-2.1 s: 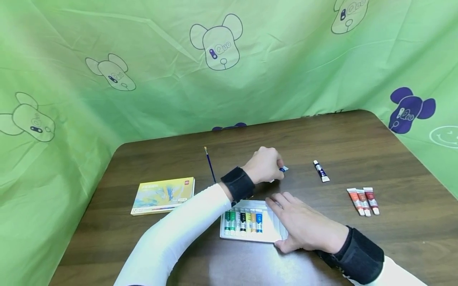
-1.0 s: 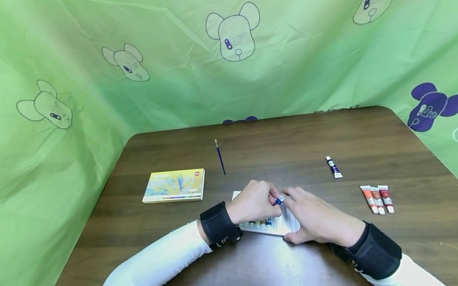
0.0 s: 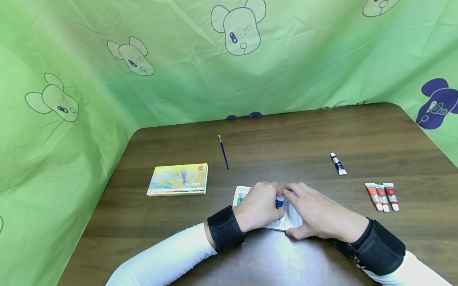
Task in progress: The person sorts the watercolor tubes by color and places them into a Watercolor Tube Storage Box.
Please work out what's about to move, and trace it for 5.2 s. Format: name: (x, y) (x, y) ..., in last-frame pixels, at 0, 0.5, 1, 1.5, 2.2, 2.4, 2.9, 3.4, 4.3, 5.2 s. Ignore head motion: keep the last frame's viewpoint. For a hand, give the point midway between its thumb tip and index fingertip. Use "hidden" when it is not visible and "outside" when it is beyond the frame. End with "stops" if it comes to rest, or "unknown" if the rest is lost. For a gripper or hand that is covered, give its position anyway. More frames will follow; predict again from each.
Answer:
dark violet paint tube: (339, 164) (339, 164) (339, 164) (339, 164) (339, 164) (339, 164) (339, 164) (345, 170) (326, 170) (312, 165)
left hand: (288, 204) (285, 207) (285, 210) (286, 210) (299, 168) (307, 163) (340, 167) (347, 171) (334, 170) (320, 165)

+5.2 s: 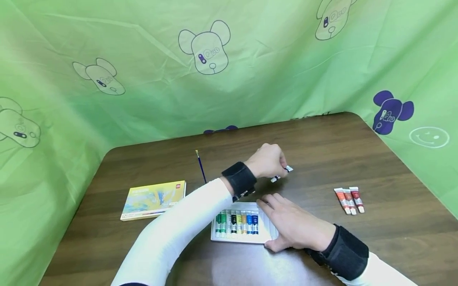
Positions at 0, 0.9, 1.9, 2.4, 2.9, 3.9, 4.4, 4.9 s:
dark violet paint tube: (282, 174) (253, 204) (257, 210) hidden hidden hidden (255, 217) (255, 217)
left hand: (291, 173) (263, 203) (265, 213) (268, 211) (266, 215) (259, 214) (263, 189) (312, 186)
right hand: (267, 225) (271, 228) (270, 217) stops

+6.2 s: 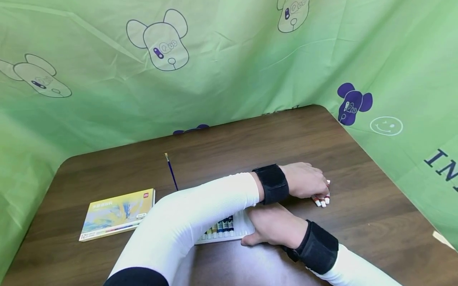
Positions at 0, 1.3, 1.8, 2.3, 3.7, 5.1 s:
orange paint tube: (316, 200) (308, 202) (292, 189) (258, 186) (234, 220) hidden
left hand: (319, 197) (311, 199) (297, 189) (264, 187) (236, 219) (237, 227)

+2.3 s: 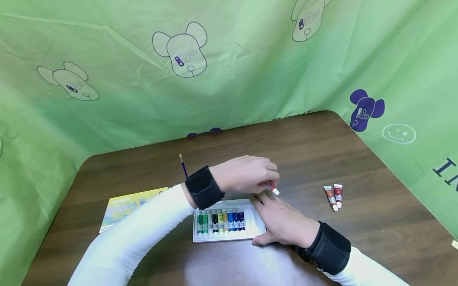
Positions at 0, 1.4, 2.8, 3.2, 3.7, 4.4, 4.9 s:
orange paint tube: (270, 188) (246, 220) hidden hidden hidden (246, 223) (246, 218)
left hand: (276, 188) (248, 219) (249, 226) (248, 227) (249, 228) (249, 224) (251, 200)

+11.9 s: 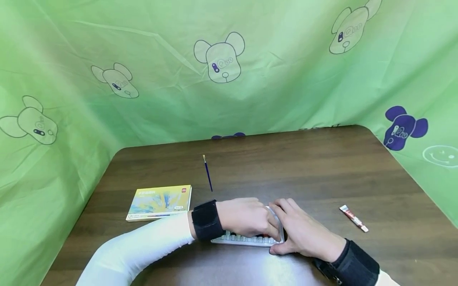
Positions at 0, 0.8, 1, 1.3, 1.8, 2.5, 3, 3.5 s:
crimson paint tube: (266, 236) (270, 227) stops
reddish-brown paint tube: (354, 218) (354, 218) (354, 218) (359, 221) (362, 224) (351, 214) (325, 204) (303, 208)
left hand: (280, 239) (351, 227) (356, 227) (366, 224) (369, 227) (357, 214) (331, 206) (310, 209)

